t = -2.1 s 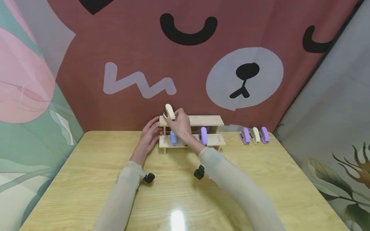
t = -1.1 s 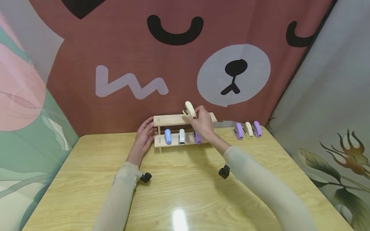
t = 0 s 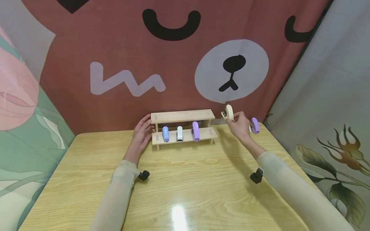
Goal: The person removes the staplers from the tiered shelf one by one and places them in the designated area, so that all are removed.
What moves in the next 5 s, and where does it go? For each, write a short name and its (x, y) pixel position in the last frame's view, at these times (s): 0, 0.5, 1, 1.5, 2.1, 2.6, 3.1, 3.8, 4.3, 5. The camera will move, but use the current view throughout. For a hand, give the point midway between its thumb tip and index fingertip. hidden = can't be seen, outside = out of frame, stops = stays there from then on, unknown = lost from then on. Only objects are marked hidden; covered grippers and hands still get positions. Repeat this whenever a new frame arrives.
cream stapler: (228, 113) (229, 122) (227, 126) stops
right hand: (232, 118) (233, 127) (231, 131) (230, 134) (230, 135) (230, 132) (222, 132) (208, 136) (198, 136) (197, 137)

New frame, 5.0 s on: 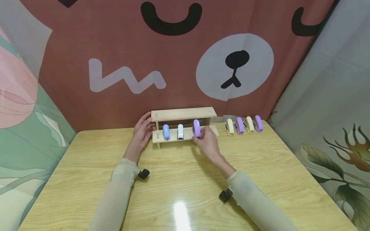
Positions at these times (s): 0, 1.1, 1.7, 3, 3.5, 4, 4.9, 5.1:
large purple stapler: (197, 128) (196, 129) (196, 129) (199, 125) (211, 126) (227, 125) (258, 131) (260, 132)
right hand: (198, 136) (199, 135) (199, 135) (203, 133) (215, 133) (231, 133) (260, 138) (264, 139)

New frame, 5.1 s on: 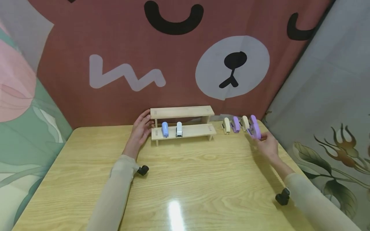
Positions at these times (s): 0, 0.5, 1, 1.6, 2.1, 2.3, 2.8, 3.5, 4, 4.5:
right hand: (259, 138) (261, 140) (261, 142) (263, 143) (263, 136) (258, 135) (241, 137) (220, 137) (205, 136) (185, 133)

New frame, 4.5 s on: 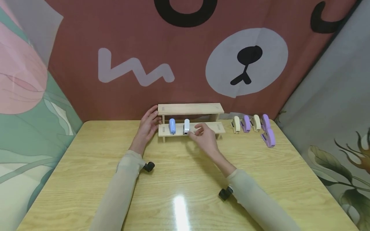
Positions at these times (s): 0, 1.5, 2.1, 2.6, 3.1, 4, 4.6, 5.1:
white stapler: (187, 126) (187, 126) (188, 125) (195, 124) (210, 123) (250, 129) (258, 133) (258, 135)
right hand: (193, 131) (189, 131) (191, 129) (198, 128) (214, 128) (254, 134) (262, 137) (262, 139)

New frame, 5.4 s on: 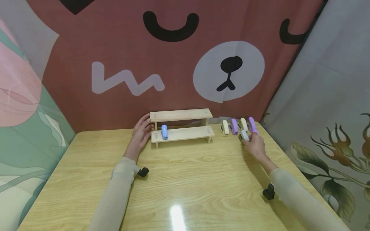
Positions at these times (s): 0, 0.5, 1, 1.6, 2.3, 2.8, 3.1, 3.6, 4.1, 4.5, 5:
right hand: (248, 140) (248, 141) (247, 143) (247, 140) (228, 137) (204, 136) (193, 134) (174, 134) (165, 134) stops

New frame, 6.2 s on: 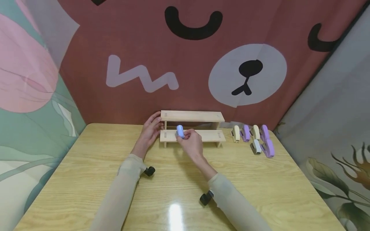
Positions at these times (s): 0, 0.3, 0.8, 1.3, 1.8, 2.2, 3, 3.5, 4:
blue stapler: (180, 132) (187, 132) (201, 134) (223, 136) (243, 141) (248, 142) (246, 143) stops
right hand: (181, 136) (188, 136) (203, 139) (225, 141) (245, 145) (251, 148) stops

